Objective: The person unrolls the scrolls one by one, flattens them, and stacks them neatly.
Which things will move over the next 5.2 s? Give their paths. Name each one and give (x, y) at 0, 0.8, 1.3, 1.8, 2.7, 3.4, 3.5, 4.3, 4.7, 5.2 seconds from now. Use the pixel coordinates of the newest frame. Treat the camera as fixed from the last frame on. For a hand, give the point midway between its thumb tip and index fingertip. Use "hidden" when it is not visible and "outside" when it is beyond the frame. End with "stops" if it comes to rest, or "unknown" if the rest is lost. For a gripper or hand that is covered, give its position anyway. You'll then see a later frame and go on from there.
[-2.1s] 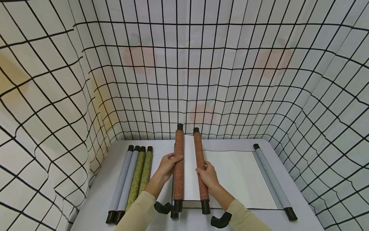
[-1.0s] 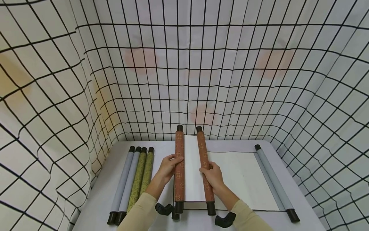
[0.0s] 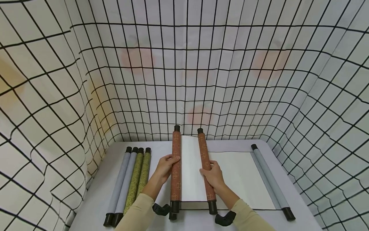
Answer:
red-brown scroll: (191, 170) (194, 169) (195, 169) (197, 169) (198, 169) (198, 168) (197, 169) (199, 168) stops
right hand: (207, 164) (213, 161) (213, 162) (218, 160) (220, 160) (221, 160) (221, 160) (224, 161) (226, 159) (228, 158)

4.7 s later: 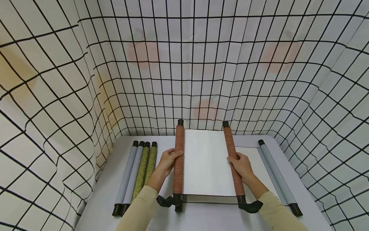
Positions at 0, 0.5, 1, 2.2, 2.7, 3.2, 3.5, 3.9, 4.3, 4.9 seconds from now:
right hand: (233, 154) (234, 154) (238, 152) (244, 152) (243, 151) (245, 151) (246, 151) (247, 151) (251, 151) (251, 151)

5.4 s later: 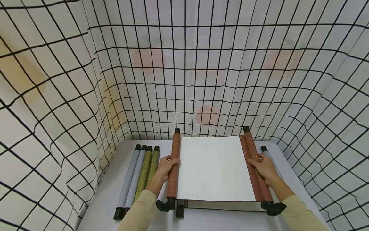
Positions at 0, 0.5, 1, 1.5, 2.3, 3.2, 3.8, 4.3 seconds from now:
right hand: (254, 156) (257, 156) (258, 155) (260, 155) (261, 156) (263, 156) (266, 158) (267, 158)

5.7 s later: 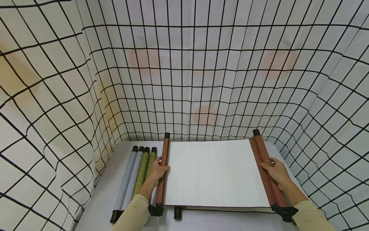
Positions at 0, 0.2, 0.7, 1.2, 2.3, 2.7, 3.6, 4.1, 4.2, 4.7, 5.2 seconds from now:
red-brown scroll: (214, 173) (214, 173) (215, 174) (215, 174) (218, 176) (219, 180) stops
left hand: (169, 160) (168, 160) (168, 161) (166, 159) (168, 164) (171, 166) (173, 168) stops
right hand: (266, 160) (266, 159) (269, 160) (270, 161) (275, 165) (275, 168) (272, 170) (271, 170) stops

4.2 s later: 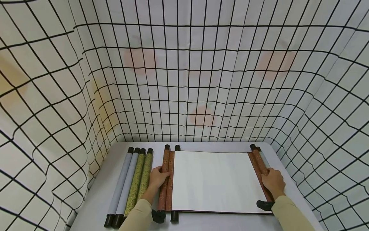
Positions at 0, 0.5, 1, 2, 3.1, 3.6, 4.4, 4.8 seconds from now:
left hand: (169, 169) (169, 170) (169, 170) (168, 168) (162, 158) (155, 157) (140, 162) (138, 166)
right hand: (268, 172) (266, 173) (266, 173) (266, 173) (257, 161) (240, 156) (202, 159) (183, 168)

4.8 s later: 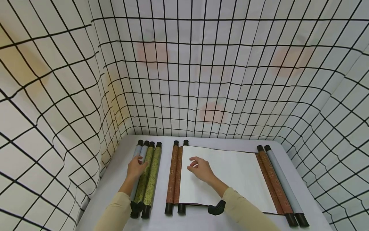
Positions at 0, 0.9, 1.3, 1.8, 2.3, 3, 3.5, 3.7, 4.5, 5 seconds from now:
green patterned scroll: (149, 176) (149, 176) (149, 176) (149, 175) (148, 175) (150, 174) (150, 169) (151, 169) (157, 164) (163, 162)
left hand: (147, 159) (147, 163) (148, 164) (148, 165) (149, 166) (149, 163) (150, 159) (151, 159) (157, 154) (165, 151)
right hand: (191, 163) (159, 178) (155, 187) (154, 186) (153, 185) (153, 183) (156, 179) (157, 178) (164, 174) (172, 169)

